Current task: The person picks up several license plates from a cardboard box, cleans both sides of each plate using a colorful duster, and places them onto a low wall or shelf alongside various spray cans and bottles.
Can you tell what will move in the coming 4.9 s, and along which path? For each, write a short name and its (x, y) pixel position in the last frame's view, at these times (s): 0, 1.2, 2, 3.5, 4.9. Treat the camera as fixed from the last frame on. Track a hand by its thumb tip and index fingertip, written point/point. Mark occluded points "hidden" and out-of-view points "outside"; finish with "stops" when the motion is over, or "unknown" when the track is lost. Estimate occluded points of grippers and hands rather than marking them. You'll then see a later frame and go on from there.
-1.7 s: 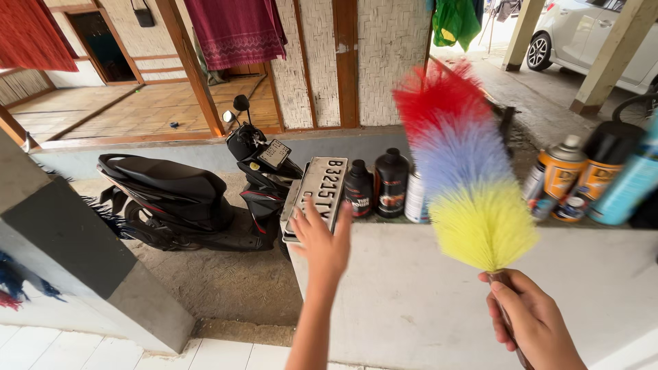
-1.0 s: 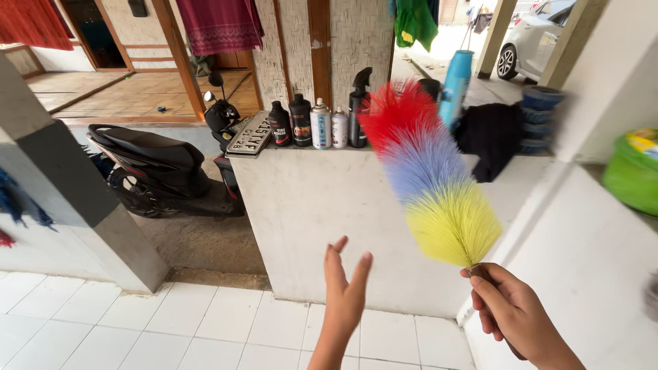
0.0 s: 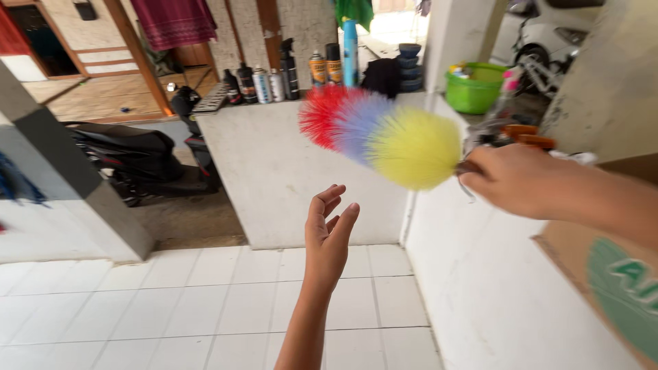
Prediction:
red, blue and yellow duster: (382, 136) (610, 129) hidden (350, 223) (325, 241)
white license plate F 2440 BK: hidden (652, 301) (526, 156) (259, 298) (258, 320)
left hand: (353, 208)/(344, 192) outside (519, 243)/(444, 126) (278, 340)/(242, 296) (219, 334)/(262, 296)
right hand: (468, 179)/(486, 180) outside unknown

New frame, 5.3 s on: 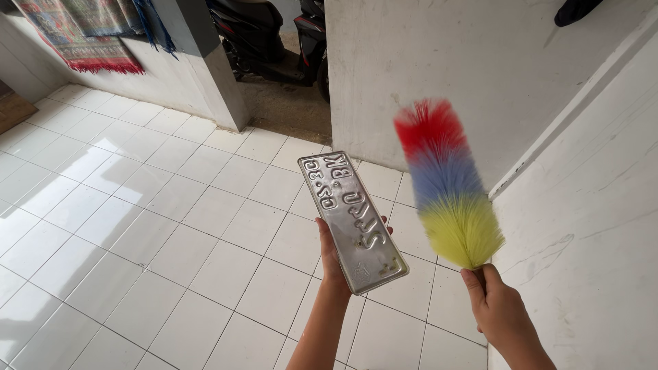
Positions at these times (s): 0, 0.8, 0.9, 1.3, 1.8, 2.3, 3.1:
red, blue and yellow duster: (449, 190) (391, 186) (424, 155) (395, 134) (401, 73) outside outside
white license plate F 2440 BK: (352, 221) (371, 216) (374, 206) (374, 155) (363, 81) outside outside
left hand: (317, 221)/(365, 207) (338, 203)/(380, 204) (340, 201)/(387, 204) (343, 159)/(383, 161) (336, 93)/(368, 95) outside outside
right hand: (467, 275)/(471, 284) (427, 246)/(437, 251) (441, 218)/(448, 228) (428, 182)/(437, 188) (426, 118)/(432, 122) (451, 25)/(444, 35) (441, 37)/(436, 42)

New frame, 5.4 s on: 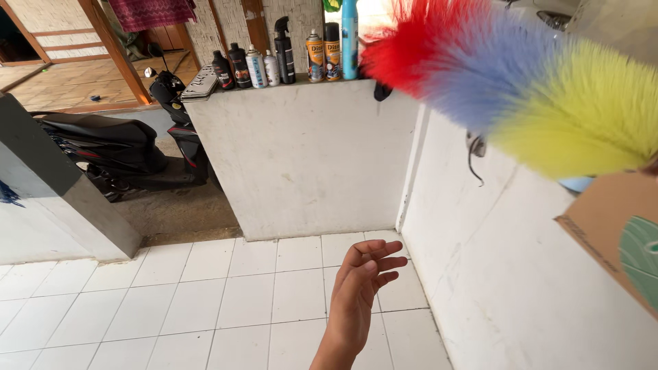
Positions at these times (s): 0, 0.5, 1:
left hand: (371, 263)/(386, 245) outside outside

